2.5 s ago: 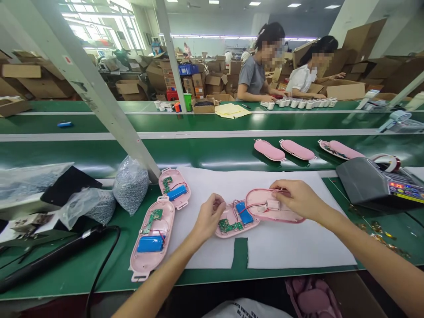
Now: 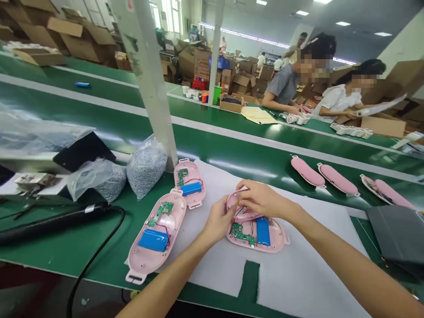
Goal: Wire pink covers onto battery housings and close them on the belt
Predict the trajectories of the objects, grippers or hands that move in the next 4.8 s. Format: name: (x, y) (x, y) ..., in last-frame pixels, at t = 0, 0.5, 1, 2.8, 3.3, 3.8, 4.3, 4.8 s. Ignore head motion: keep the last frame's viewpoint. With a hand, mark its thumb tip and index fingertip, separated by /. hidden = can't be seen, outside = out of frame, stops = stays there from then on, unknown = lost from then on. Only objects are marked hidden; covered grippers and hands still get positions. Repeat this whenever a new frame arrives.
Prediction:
pink battery housing: (189, 183) (189, 183) (189, 183) hidden (263, 232) (265, 234) (267, 242) (260, 233)
pink cover with wires: (245, 206) (242, 208) (246, 207) (289, 156) stops
pink cover with wires: hidden hidden hidden hidden hidden hidden (300, 232) (285, 223)
right hand: (242, 200)/(239, 205) (238, 201)/(243, 205) (245, 195)/(246, 195) unknown

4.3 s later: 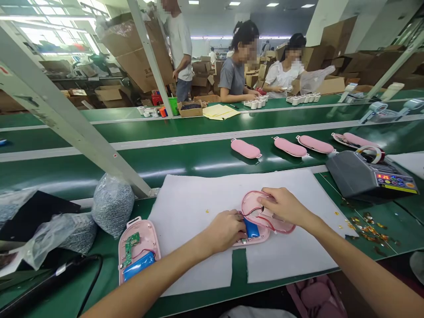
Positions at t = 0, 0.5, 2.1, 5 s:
pink battery housing: (248, 231) (240, 225) (240, 225) hidden
pink cover with wires: (267, 212) (255, 207) (225, 203) (240, 149)
left hand: (246, 235)/(243, 238) (225, 212)/(227, 215) (221, 207)/(215, 202) unknown
right hand: (260, 198)/(274, 204) (252, 198)/(259, 204) (378, 191)/(377, 194) unknown

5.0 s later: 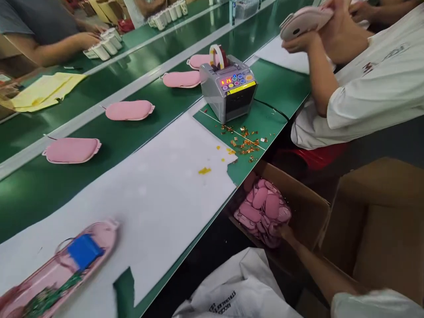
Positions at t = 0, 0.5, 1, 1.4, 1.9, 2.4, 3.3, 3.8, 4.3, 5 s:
pink cover with wires: hidden hidden (273, 214) (163, 211) (36, 273) (57, 268) (56, 290) hidden hidden (55, 292)

